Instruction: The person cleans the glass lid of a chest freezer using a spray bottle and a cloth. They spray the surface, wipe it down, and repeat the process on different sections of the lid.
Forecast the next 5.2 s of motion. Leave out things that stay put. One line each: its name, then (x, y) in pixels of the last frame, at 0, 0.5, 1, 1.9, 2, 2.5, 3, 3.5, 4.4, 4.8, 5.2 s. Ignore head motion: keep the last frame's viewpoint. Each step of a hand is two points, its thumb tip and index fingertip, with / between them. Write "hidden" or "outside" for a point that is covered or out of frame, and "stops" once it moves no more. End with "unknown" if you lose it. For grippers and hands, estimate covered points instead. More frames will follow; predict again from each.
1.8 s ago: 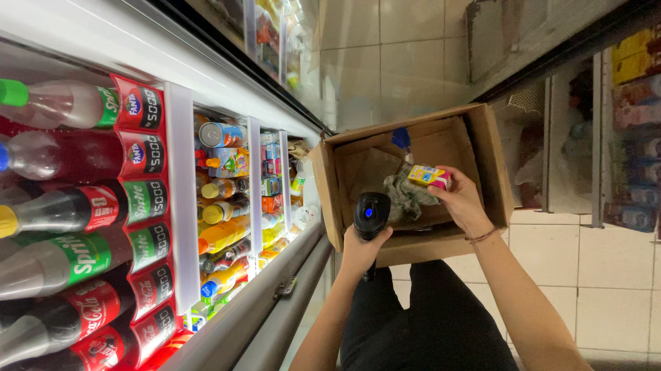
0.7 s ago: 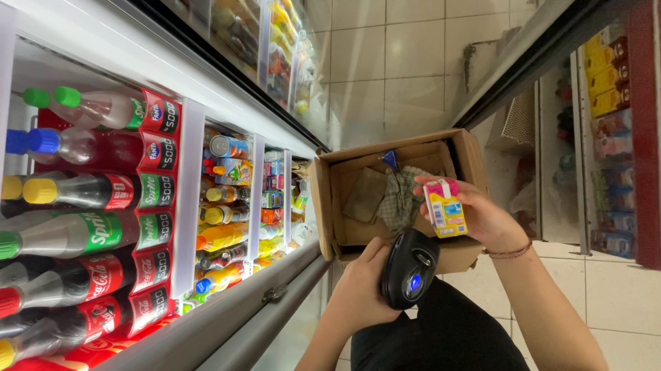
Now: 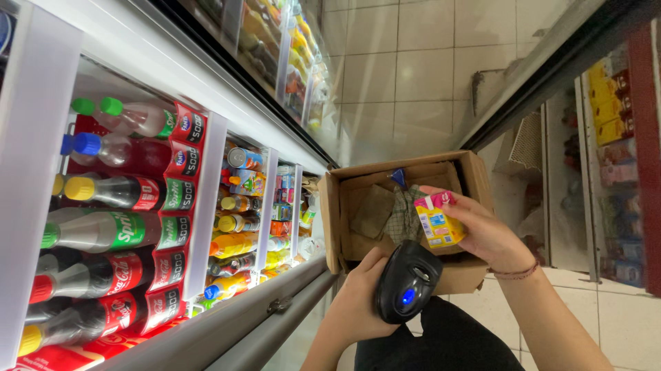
pink and yellow milk carton: (439, 221) (348, 200) (112, 233) outside outside outside outside outside outside outside outside
black barcode scanner: (407, 282) (332, 278) (160, 333) (99, 323) (120, 300) (96, 281) (82, 277) (88, 266) (74, 279) (71, 285) (45, 305)
left hand: (409, 311)/(402, 272) (360, 318)/(338, 252) (183, 305)/(117, 289) (79, 305)/(17, 325) (69, 306)/(45, 305) (56, 285)/(23, 275) (66, 259)/(40, 260) (72, 250)/(46, 256) (76, 251)/(33, 257) (72, 258)/(27, 262) (60, 269)/(13, 274)
right hand: (445, 206)/(424, 193) (357, 211)/(345, 163) (145, 268)/(108, 186) outside outside outside outside outside outside outside outside

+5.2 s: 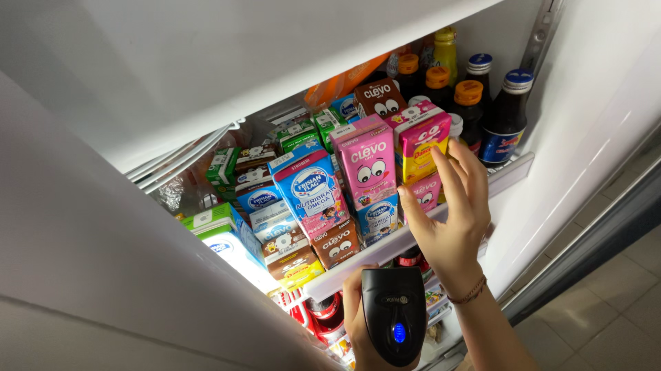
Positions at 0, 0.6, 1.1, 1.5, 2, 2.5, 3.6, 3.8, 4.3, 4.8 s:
black barcode scanner: (393, 314) (469, 337) outside outside outside outside outside outside outside outside
left hand: (421, 305)/(403, 281) (501, 365)/(484, 337) outside outside outside outside outside outside unknown
right hand: (404, 186)/(435, 148) (531, 324)/(544, 308) outside outside outside outside unknown

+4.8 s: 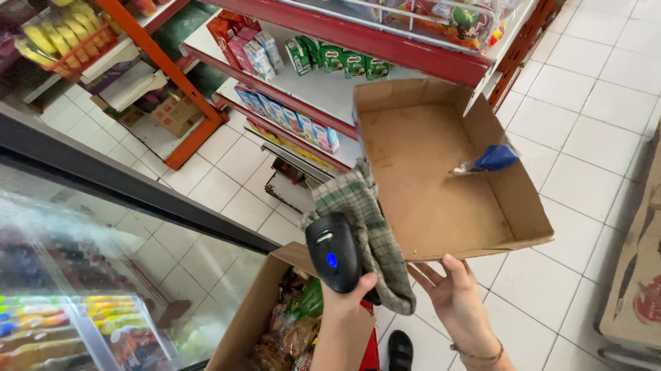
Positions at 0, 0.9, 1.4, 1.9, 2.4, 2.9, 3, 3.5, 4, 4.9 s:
black barcode scanner: (335, 254) (339, 223) (352, 231) (352, 250) (324, 317) (314, 322) (322, 314) (437, 355) stops
green checkered cloth: (367, 229) (363, 200) (377, 204) (373, 224) (335, 298) (295, 329) (405, 328) stops
shallow cardboard tray with blue sides: (446, 170) (425, 146) (438, 135) stops
large brown cardboard box: (287, 314) (287, 314) (287, 314) (287, 314) (287, 314) (290, 332) (289, 333) (292, 336) (308, 356) (331, 367)
left hand: (372, 279)/(344, 241) (373, 237)/(349, 218) (388, 242)/(366, 219) (383, 259)/(362, 239) (339, 325)/(308, 310) (317, 335)/(295, 331) (317, 342)/(297, 327) outside outside outside
right hand: (448, 255)/(436, 242) (443, 221)/(487, 196) (434, 200)/(463, 185) (423, 179)/(458, 162) (372, 246)/(391, 222) (338, 310)/(336, 281) (339, 310)/(337, 281) (351, 301)/(340, 287) (379, 340)/(370, 321) (402, 338)/(390, 322)

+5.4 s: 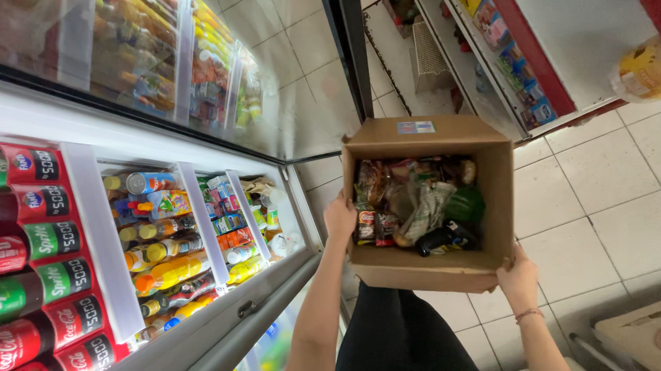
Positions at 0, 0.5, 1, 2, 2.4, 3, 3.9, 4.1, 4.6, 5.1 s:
large brown cardboard box: (429, 206) (439, 208) (434, 207) (456, 226) (457, 227) (474, 235) (476, 231) (478, 236) (466, 233) (466, 233)
glass fridge door: (207, 72) (207, 72) (207, 72) (207, 72) (207, 72) (173, 58) (267, 112) (265, 137) (196, 208) (162, 219)
left hand: (349, 200)/(345, 188) (358, 189)/(357, 174) (358, 189)/(356, 177) (388, 198)/(385, 189) (389, 197)/(385, 186) (374, 200)/(378, 193) (334, 213)/(282, 216) (315, 247)/(261, 255) (243, 342)/(187, 366) outside
right hand: (506, 261)/(510, 242) (508, 271)/(514, 252) (510, 275)/(515, 254) (527, 313)/(538, 297) (525, 314)/(539, 297) (405, 198)/(413, 174) (409, 217)/(395, 212) (403, 225)/(385, 212) (275, 305)/(260, 283) (233, 320)/(223, 316)

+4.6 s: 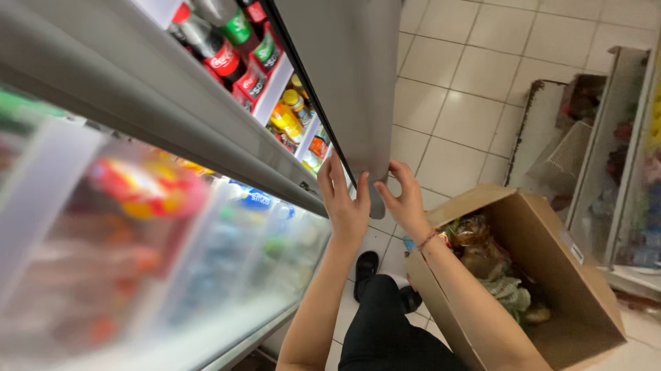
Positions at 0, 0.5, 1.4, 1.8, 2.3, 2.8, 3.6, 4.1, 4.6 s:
black barcode scanner: (482, 309) (482, 309) (482, 309) (482, 309) (475, 314) (485, 327) stops
green checkered cloth: (506, 292) (506, 292) (506, 292) (506, 292) (506, 292) (522, 299) (521, 308) stops
glass fridge door: (346, 93) (307, 82) (311, 73) (311, 73) (311, 73) (311, 73) (311, 73) (311, 73) hidden
green spray bottle: (508, 320) (508, 320) (508, 320) (508, 320) (508, 320) (508, 320) (488, 305) (519, 314) outside
left hand: (363, 175)/(334, 152) (331, 211)/(323, 191) (360, 221)/(359, 204) (452, 256)/(460, 245) (461, 298)/(472, 301) (479, 286)/(496, 292) (504, 275)/(490, 263) (529, 320)/(532, 310) outside
right hand: (376, 183)/(383, 160) (327, 172)/(325, 164) (375, 203)/(377, 190) (488, 292)/(494, 286) (498, 335)/(505, 333) (496, 360)/(505, 361) (494, 350)/(505, 352) (505, 357)/(517, 359) outside

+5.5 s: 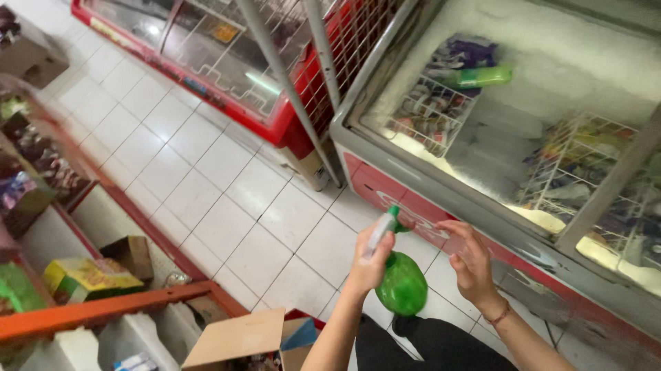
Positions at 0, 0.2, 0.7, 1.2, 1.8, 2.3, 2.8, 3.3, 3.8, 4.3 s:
green spray bottle: (399, 273) (408, 244) (387, 178) (397, 173) (449, 212) (545, 271) (655, 336) outside outside (555, 305)
left hand: (392, 232)/(402, 223) (412, 201)/(416, 195) (404, 132)/(396, 133) (418, 127)/(410, 136) (485, 173)/(471, 174) (605, 237)/(590, 235) outside outside outside (605, 279)/(591, 274)
right hand: (450, 252)/(443, 226) (458, 238)/(456, 215) (366, 192)/(396, 162) (376, 187)/(409, 164) (425, 221)/(466, 203) (511, 277)/(562, 266) (609, 330)/outside (643, 365)/outside (617, 355)/outside (522, 313)/(574, 301)

